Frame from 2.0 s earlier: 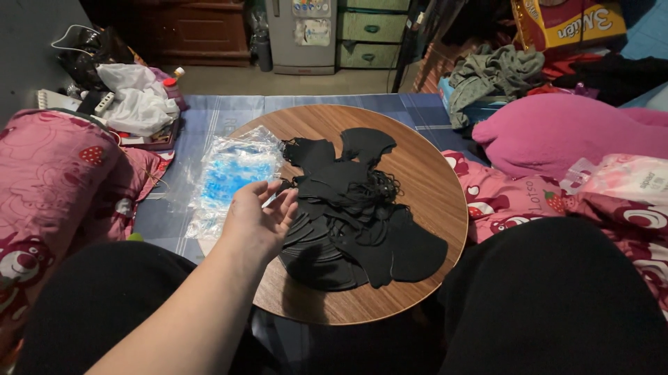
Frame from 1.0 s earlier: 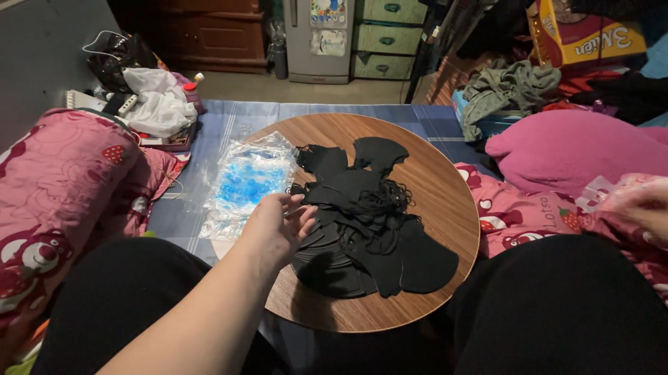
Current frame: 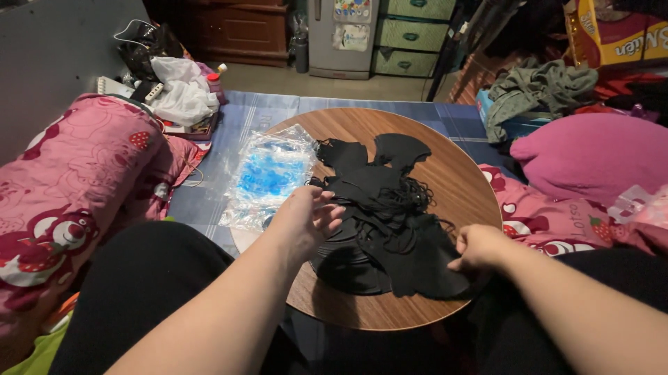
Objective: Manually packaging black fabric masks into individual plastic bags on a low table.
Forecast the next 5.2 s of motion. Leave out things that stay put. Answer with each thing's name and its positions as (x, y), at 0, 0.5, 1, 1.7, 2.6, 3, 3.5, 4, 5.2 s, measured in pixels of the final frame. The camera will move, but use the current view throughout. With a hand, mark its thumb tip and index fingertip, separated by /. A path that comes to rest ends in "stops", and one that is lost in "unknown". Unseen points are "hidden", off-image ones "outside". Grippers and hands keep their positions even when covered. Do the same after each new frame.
black fabric mask stack: (438, 262) (403, 208) (379, 238) (367, 237) (381, 220) (376, 218) (321, 193) (328, 195) (333, 197)
left hand: (319, 193)/(331, 196) (372, 201)/(368, 220) (375, 229)/(368, 240) (355, 213)/(352, 220) (382, 159)/(405, 203) (383, 195)/(383, 204) (313, 170)/(317, 182) (329, 170)/(324, 185) (332, 176)/(327, 191)
right hand: (448, 271)/(462, 254) (418, 199)/(427, 208) (387, 234)/(387, 197) (376, 228)/(370, 202) (379, 201)/(381, 187) (392, 190)/(390, 184) (407, 273)/(404, 264) (398, 285)/(385, 284) (391, 266)/(392, 257)

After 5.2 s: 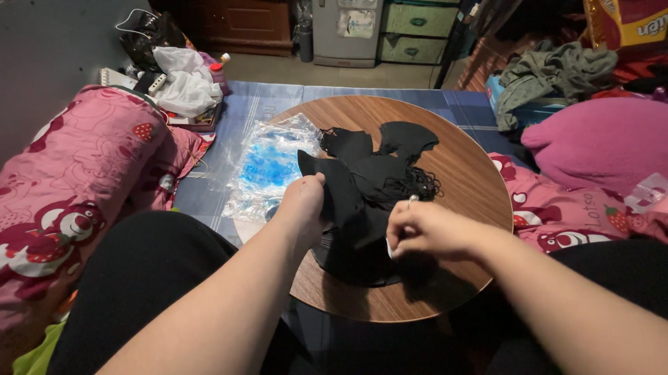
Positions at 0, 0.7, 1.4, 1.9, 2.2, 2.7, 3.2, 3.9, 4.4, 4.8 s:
black fabric mask stack: (334, 187) (343, 190) (377, 213) (399, 225) (397, 223) (329, 181) (334, 185) (350, 188) (374, 206) (378, 210)
black fabric mask: (409, 255) (399, 222) (401, 221) (405, 227) (401, 226) (331, 181) (336, 185) hidden hidden hidden
black fabric mask: hidden hidden hidden hidden hidden (366, 234) (366, 233) (381, 194) (380, 204) (380, 210)
left hand: (333, 166)/(329, 181) (338, 179)/(338, 193) (388, 163)/(406, 196) (412, 192)/(412, 207) (405, 190)/(406, 207) (322, 149)/(327, 163) (329, 153)/(334, 170) (383, 168)/(381, 178) (365, 140)/(381, 177) (385, 174)/(383, 185)
right hand: (396, 258)/(397, 249) (398, 181)/(401, 175) (393, 174)/(404, 159) (391, 181)/(401, 167) (396, 172)/(403, 169) (387, 232)/(391, 210) (379, 248)/(385, 221) (388, 180)/(394, 176) (375, 189)/(387, 183) (377, 194)/(389, 186)

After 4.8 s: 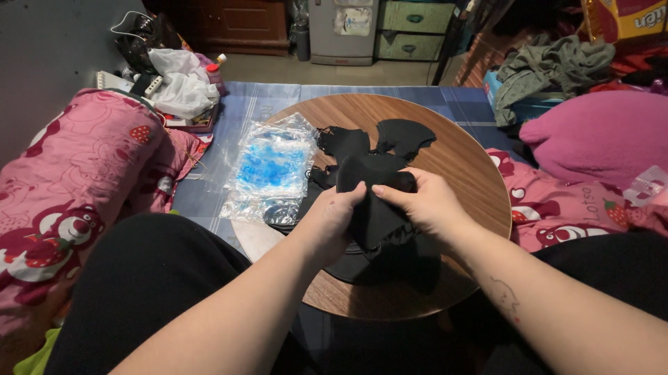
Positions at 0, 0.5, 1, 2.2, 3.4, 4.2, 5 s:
black fabric mask stack: (374, 208) (337, 204) (331, 206) (321, 197) (361, 207) (377, 210) (329, 183)
black fabric mask: (376, 208) (339, 204) (333, 206) (323, 197) hidden hidden hidden
black fabric mask: hidden hidden hidden (379, 231) (380, 203) (379, 210) (329, 183)
left hand: (379, 172)/(378, 183) (326, 242)/(321, 208) (327, 228)/(313, 201) (313, 192)/(307, 193) (360, 160)/(385, 180) (380, 172)/(384, 184) (316, 146)/(321, 164)
right hand: (373, 192)/(384, 184) (385, 209)/(386, 198) (378, 230)/(388, 204) (386, 253)/(379, 217) (380, 173)/(386, 168) (378, 176)/(387, 173) (385, 274)/(375, 220)

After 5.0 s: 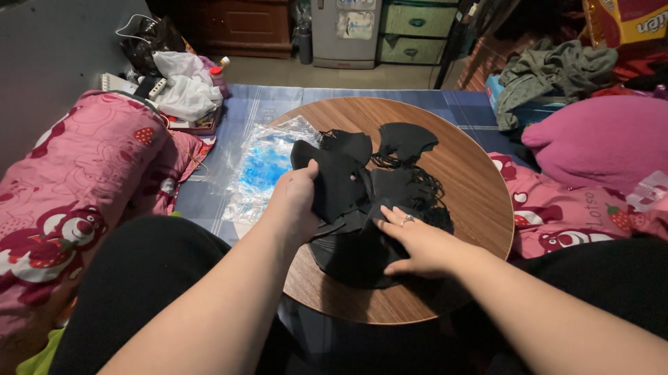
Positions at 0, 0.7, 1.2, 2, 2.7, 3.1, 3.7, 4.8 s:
black fabric mask stack: (334, 185) (318, 182) (360, 208) (382, 213) (353, 190) (332, 183) (334, 187) (335, 188)
black fabric mask: (334, 185) (320, 182) hidden hidden hidden hidden hidden hidden
black fabric mask: (384, 237) (398, 195) (383, 208) (384, 213) (353, 190) (332, 183) (334, 187) (335, 188)
left hand: (322, 149)/(326, 166) (303, 153)/(309, 166) (396, 184)/(391, 186) (389, 178)/(390, 187) (357, 158)/(352, 175) (322, 154)/(322, 168) stops
right hand: (388, 277)/(378, 223) (414, 169)/(407, 173) (385, 179)/(384, 178) (384, 184)/(384, 182) (399, 177)/(400, 175) (397, 295)/(379, 227) (399, 283)/(381, 229) (398, 261)/(384, 240)

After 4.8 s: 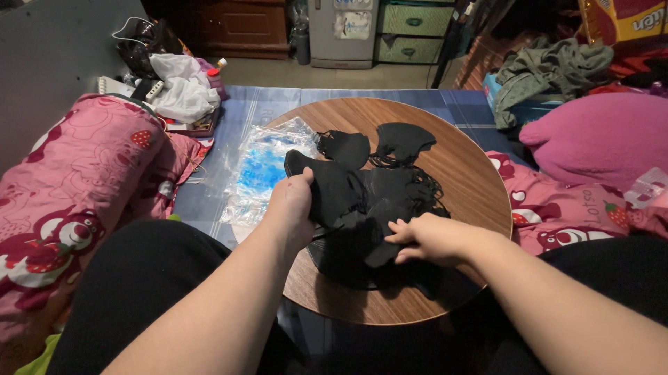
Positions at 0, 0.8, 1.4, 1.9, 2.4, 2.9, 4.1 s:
black fabric mask: (386, 242) (384, 241) (387, 238) (389, 225) (396, 242) (398, 255) (397, 248)
right hand: (396, 261)/(382, 240) (403, 249)/(388, 241) (415, 247)/(394, 241) (410, 238)/(402, 228) (398, 273)/(395, 231) (406, 305)/(381, 233) (407, 268)/(387, 233)

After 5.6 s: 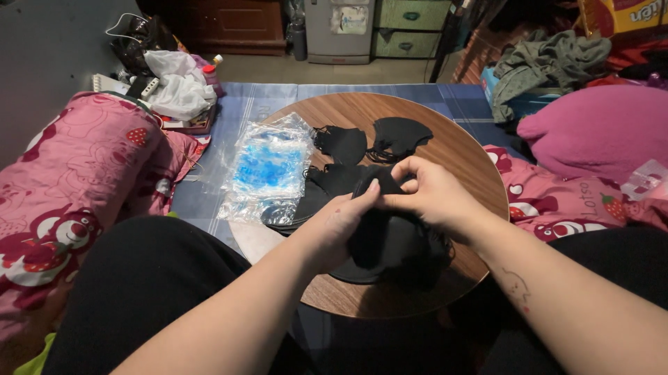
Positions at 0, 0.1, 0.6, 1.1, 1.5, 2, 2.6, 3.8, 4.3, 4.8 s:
black fabric mask stack: (374, 221) (374, 221) (375, 221) (328, 179) (330, 182) (330, 183) (355, 209) (380, 222) (375, 214) (332, 177)
black fabric mask: (384, 221) (384, 221) (383, 221) (330, 179) (332, 182) (332, 183) hidden hidden hidden hidden
black fabric mask: hidden hidden hidden (396, 245) (396, 245) (409, 222) (382, 209) (387, 222) (377, 214) (334, 177)
left hand: (395, 174)/(411, 208) (392, 176)/(409, 210) (388, 173)/(408, 209) (313, 136)/(323, 166) (317, 137)/(321, 169) (309, 143)/(314, 173) (369, 167)/(365, 200) (406, 198)/(400, 206) (389, 182)/(386, 194) (334, 146)/(336, 162)
right hand: (376, 208)/(389, 183) (373, 211)/(389, 184) (372, 205)/(394, 183) (401, 307)/(385, 222) (405, 293)/(383, 223) (418, 218)/(405, 203) (394, 197)/(390, 177) (381, 188)/(391, 168) (381, 186)/(372, 169) (387, 278)/(378, 220)

